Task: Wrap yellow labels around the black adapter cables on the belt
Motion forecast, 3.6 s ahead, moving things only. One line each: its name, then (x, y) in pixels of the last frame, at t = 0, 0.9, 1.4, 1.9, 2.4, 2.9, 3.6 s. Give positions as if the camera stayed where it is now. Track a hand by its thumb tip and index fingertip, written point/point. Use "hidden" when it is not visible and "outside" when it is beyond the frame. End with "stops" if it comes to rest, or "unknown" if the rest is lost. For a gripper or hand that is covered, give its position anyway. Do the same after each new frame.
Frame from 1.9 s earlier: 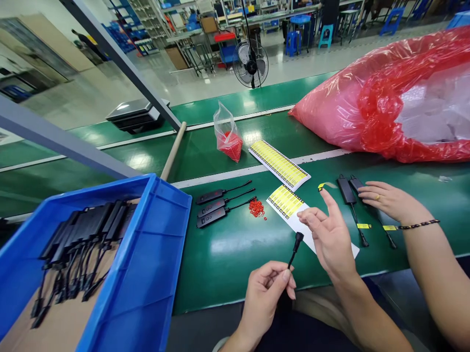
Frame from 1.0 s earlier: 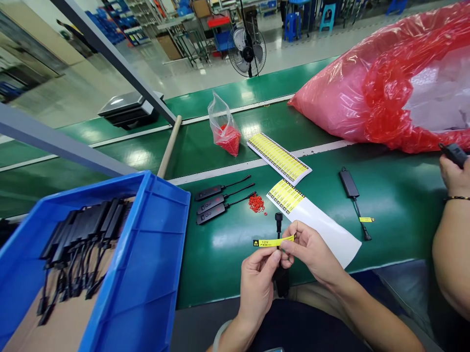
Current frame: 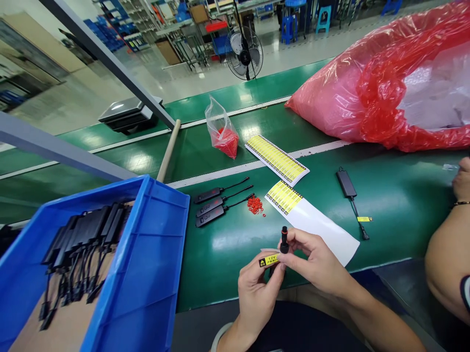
black adapter with cable: (284, 246) (283, 269) (281, 267) (280, 263) (282, 259) (293, 243) (283, 265)
yellow label: (270, 260) (277, 256) (278, 253) (280, 251) (278, 249) (274, 242) (274, 245)
left hand: (283, 263)/(289, 264) (263, 258)/(267, 263) (264, 252)/(266, 258) (266, 251)/(269, 259) (261, 252)/(266, 256) (281, 256)/(280, 249) (279, 262)/(282, 262)
right hand: (275, 256)/(281, 255) (281, 256)/(289, 255) (285, 251)/(288, 257) (287, 248)/(289, 256) (286, 244)/(285, 246) (285, 243)/(283, 242) (287, 253)/(282, 253)

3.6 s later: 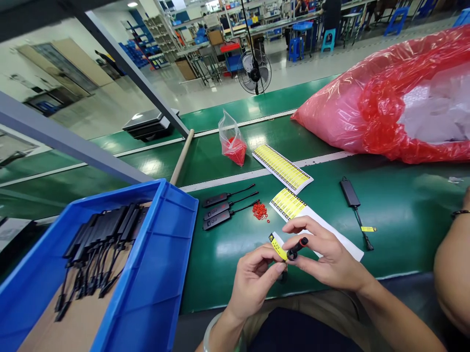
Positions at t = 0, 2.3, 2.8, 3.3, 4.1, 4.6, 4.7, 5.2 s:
black adapter with cable: (286, 266) hidden hidden (255, 285) (272, 289) (271, 289) (271, 289) (283, 247)
yellow label: (278, 247) hidden hidden hidden (271, 244) (267, 253) stops

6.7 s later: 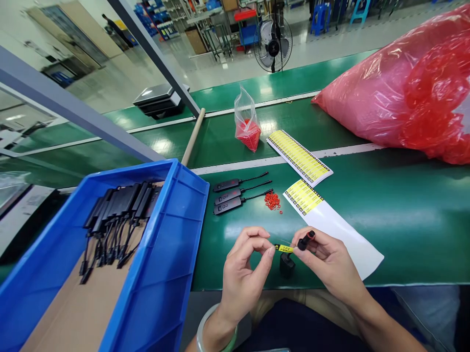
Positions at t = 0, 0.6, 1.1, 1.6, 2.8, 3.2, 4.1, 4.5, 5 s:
black adapter with cable: (287, 265) (283, 266) (282, 265) (282, 265) (297, 265) (340, 232) (397, 187) (397, 187) hidden
black adapter with cable: (228, 205) (228, 205) (228, 205) (228, 205) (228, 205) (228, 205) (228, 205) (228, 201) (242, 220)
yellow label: (284, 248) (279, 247) (278, 247) (279, 248) (284, 255) (345, 241) (448, 218) (448, 218) hidden
yellow label: hidden hidden hidden hidden hidden hidden hidden (338, 196) (302, 201)
left hand: (269, 248)/(272, 253) (267, 244)/(270, 250) (268, 243)/(269, 250) (267, 242)/(269, 249) (296, 252)/(293, 268) (260, 215)/(260, 229) (322, 229)/(305, 195) (242, 205)/(246, 201) (248, 213)/(250, 214)
right hand: (294, 246)/(298, 252) (287, 250)/(291, 253) (287, 250)/(291, 254) (287, 250)/(291, 255) (300, 254)/(310, 238) unknown

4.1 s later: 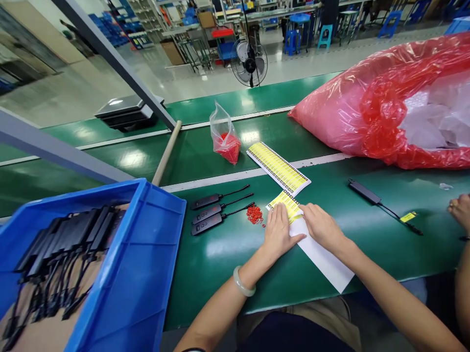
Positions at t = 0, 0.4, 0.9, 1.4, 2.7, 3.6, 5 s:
black adapter with cable: (207, 224) (206, 218) (219, 239) (257, 289) (258, 311) (257, 289) (263, 288)
yellow label: hidden (313, 206) (279, 214) (283, 203) (253, 264) (254, 277) (262, 273)
left hand: (304, 237)/(286, 205) (222, 221)/(226, 216) (228, 230)/(231, 230) (270, 279)/(277, 274) (264, 279)/(266, 269) (265, 281)/(269, 268) (250, 269)/(250, 277)
right hand: (307, 216)/(299, 211) (325, 215)/(326, 215) (277, 227)/(281, 210) (274, 231)/(284, 207) (257, 269)/(270, 263) (263, 266)/(264, 257) (272, 272)/(274, 274)

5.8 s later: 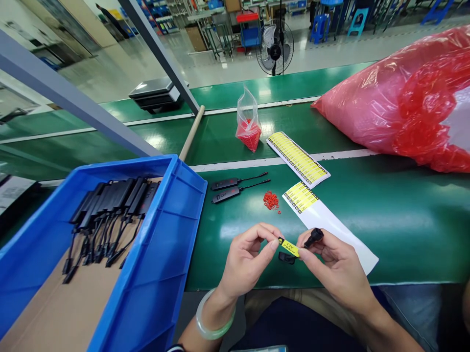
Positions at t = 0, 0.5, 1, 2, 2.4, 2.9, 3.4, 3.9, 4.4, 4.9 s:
black adapter with cable: (287, 258) (287, 249) (310, 254) (406, 204) stops
black adapter with cable: (226, 195) (226, 195) (226, 195) (226, 195) (224, 195) (260, 231) (297, 282) (289, 291) (299, 290) (297, 281)
yellow label: (289, 246) (289, 242) (335, 233) (417, 247) stops
yellow label: hidden hidden hidden hidden (336, 198) (293, 187) (329, 180) (334, 182) (284, 239) (280, 243)
left hand: (277, 240)/(276, 248) (279, 238)/(276, 236) (273, 221)/(271, 236) (318, 233)/(305, 201) (251, 195)/(252, 185) (264, 215)/(269, 216) (299, 263)/(303, 259) (285, 247)/(285, 242) (291, 252)/(292, 245) (291, 252)/(290, 243)
right hand: (298, 248)/(300, 253) (300, 246)/(301, 239) (347, 232)/(348, 217) (321, 205)/(314, 198) (352, 205)/(351, 205) (291, 214)/(295, 196) (316, 205)/(326, 190) (326, 215)/(333, 199) (289, 245)/(301, 242) (286, 240)/(293, 227)

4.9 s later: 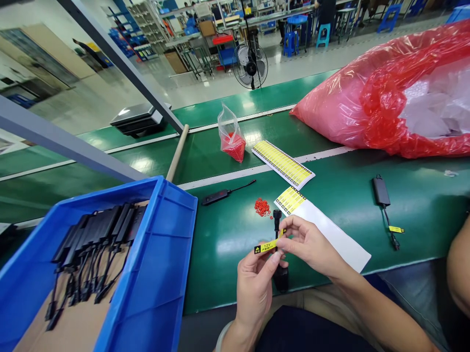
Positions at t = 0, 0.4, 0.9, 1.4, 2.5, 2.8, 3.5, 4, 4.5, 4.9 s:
black adapter with cable: (281, 277) (284, 264) (282, 270) (284, 269) (285, 270) (286, 270) (285, 270) (359, 180) (376, 182) (376, 182)
yellow label: (268, 245) (270, 252) (275, 254) (278, 249) (280, 251) (280, 251) (282, 256) (348, 230) (386, 216) (386, 216)
left hand: (279, 253)/(278, 244) (282, 260)/(282, 253) (261, 255)/(264, 260) (265, 248)/(266, 255) (268, 246)/(270, 252) (269, 245)/(269, 251) (265, 240)/(266, 259) (299, 220)/(290, 204) (305, 225)/(290, 199) (275, 207)/(267, 188)
right hand: (273, 242)/(280, 229) (276, 251)/(279, 247) (282, 249)/(285, 250) (285, 249)/(288, 250) (287, 255)/(293, 259) (287, 254)/(293, 259) (295, 251)/(293, 240) (368, 206)/(359, 216) (308, 200)/(303, 192) (338, 205)/(334, 204)

